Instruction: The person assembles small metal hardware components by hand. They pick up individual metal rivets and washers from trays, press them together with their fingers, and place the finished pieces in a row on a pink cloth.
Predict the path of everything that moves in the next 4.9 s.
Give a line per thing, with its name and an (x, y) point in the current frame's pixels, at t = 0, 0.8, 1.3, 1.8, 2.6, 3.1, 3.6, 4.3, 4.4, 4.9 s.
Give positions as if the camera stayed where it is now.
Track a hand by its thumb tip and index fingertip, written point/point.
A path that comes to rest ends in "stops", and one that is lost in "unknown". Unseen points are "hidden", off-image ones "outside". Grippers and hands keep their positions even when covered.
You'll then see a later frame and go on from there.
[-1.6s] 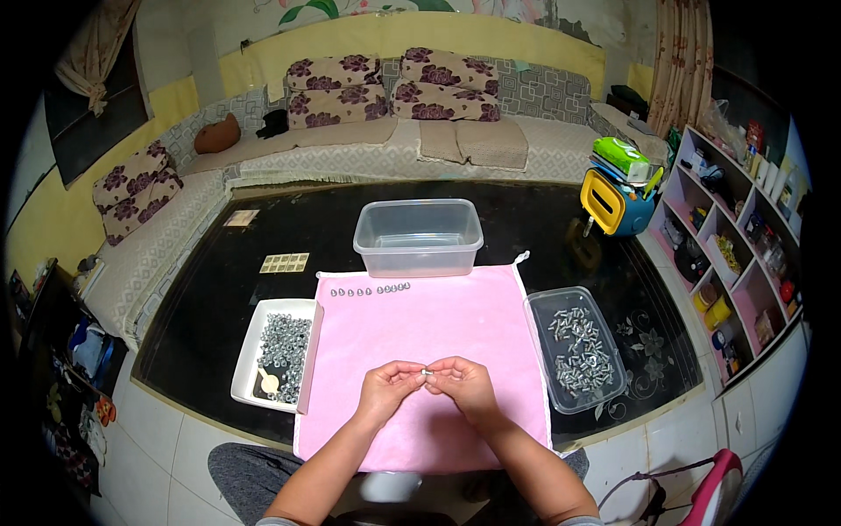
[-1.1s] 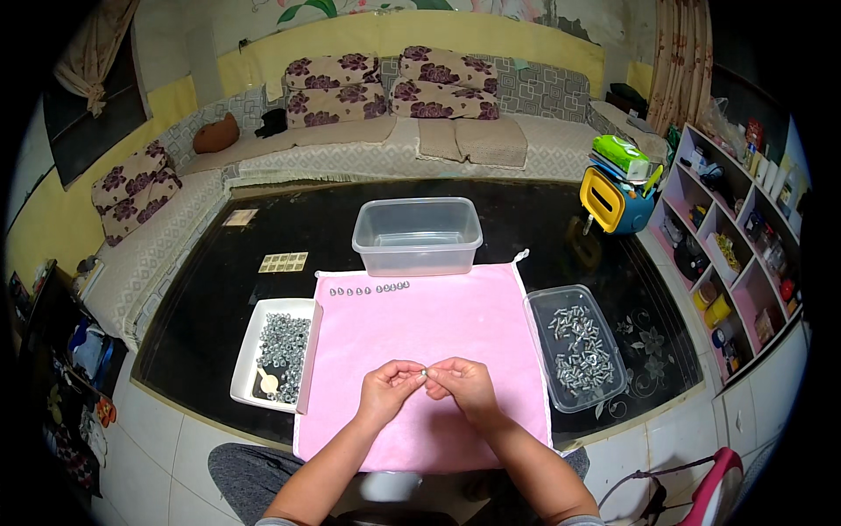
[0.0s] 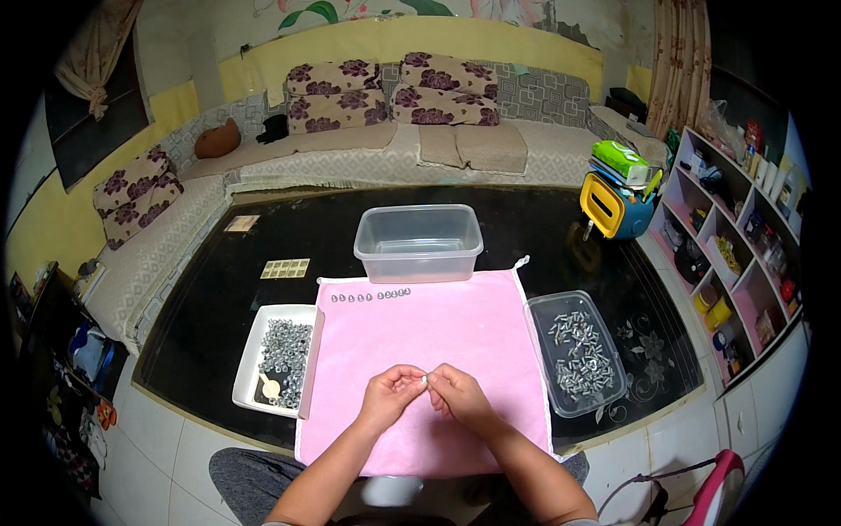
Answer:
right hand: (433, 372)/(432, 393) (432, 377)/(431, 379) (432, 376)/(430, 377) (436, 369)/(429, 375) (433, 373)/(430, 379) (433, 372)/(430, 381) (434, 374)/(430, 384) stops

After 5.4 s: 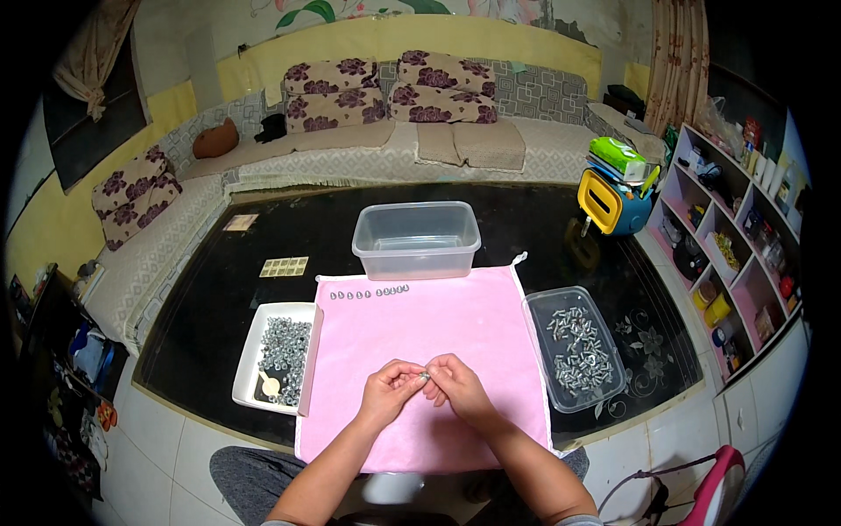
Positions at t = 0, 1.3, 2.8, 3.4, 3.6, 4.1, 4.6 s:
small silver bolt: (427, 376) (428, 377) (413, 314) (413, 285) stops
small silver nut: (424, 376) (427, 377) (412, 314) (413, 287) stops
left hand: (424, 379)/(423, 371) (426, 379)/(425, 372) (411, 321)/(409, 315) (415, 288)/(411, 284) (412, 289)/(406, 283) (413, 376)/(410, 367) (407, 385)/(407, 377)
right hand: (434, 365)/(428, 379) (433, 367)/(426, 382) (440, 376)/(443, 381) (439, 389)/(442, 388) (437, 390)/(440, 388) (553, 350)/(561, 340) (559, 357)/(558, 353)

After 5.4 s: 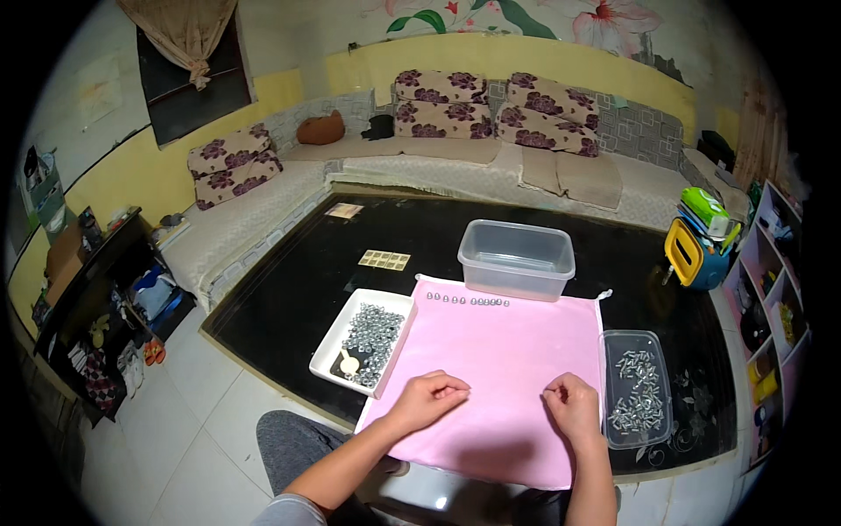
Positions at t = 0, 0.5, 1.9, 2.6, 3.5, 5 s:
small silver bolt: (543, 394) (522, 395) (521, 390) (516, 390) (504, 385) (505, 385)
small silver nut: hidden (364, 360) (495, 383) (498, 391) (499, 384) (501, 385)
left hand: (463, 395)/(462, 389) (361, 365)/(364, 356) (494, 387)/(491, 382) (495, 394)/(496, 384) (498, 389)/(501, 378) (499, 387)/(500, 377)
right hand: (552, 391)/(557, 390) (530, 395)/(530, 393) (524, 389)/(525, 387) (520, 392)/(521, 385) (505, 386)/(508, 384) (510, 383)/(509, 385)

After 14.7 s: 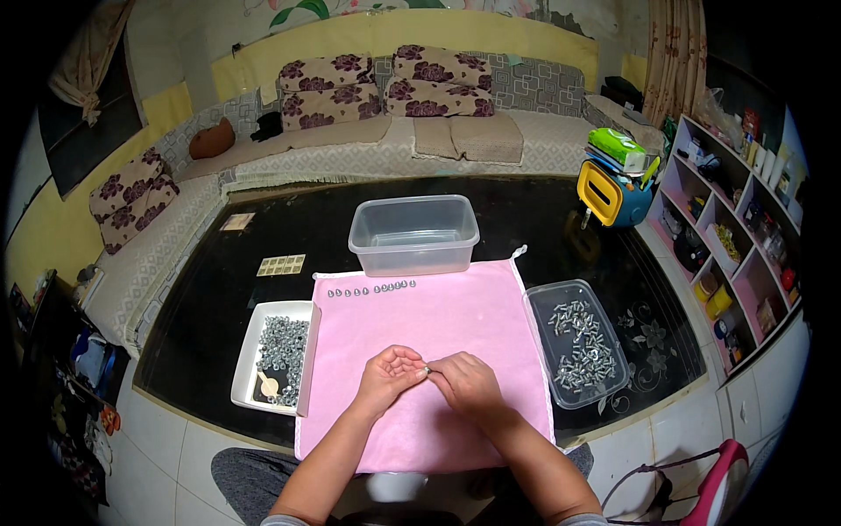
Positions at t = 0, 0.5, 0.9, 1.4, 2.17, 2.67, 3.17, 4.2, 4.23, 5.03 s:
small silver bolt: (428, 370) (427, 369) (421, 308) (421, 278) stops
small silver nut: (426, 370) (425, 369) (419, 308) (420, 280) stops
small silver bolt: hidden hidden hidden hidden hidden (555, 331) (556, 333) (459, 370) (458, 370) (431, 375)
small silver nut: hidden hidden hidden hidden hidden hidden hidden (286, 369) (287, 369) (400, 370)
left hand: (423, 372)/(417, 358) (421, 371)/(415, 357) (418, 308)/(413, 301) (417, 281)/(418, 275) (390, 379)/(388, 367) (387, 379)/(387, 370) (388, 379)/(389, 372) (291, 379)/(292, 369) (292, 379)/(292, 370) (394, 371)/(395, 367)
right hand: (434, 376)/(435, 368) (436, 376)/(438, 360) (444, 380)/(442, 368) (443, 383)/(442, 374) (520, 340)/(520, 329) (556, 335)/(559, 328) (560, 334)/(560, 332) (466, 373)/(464, 368) (465, 373)/(464, 368) (434, 379)/(434, 375)

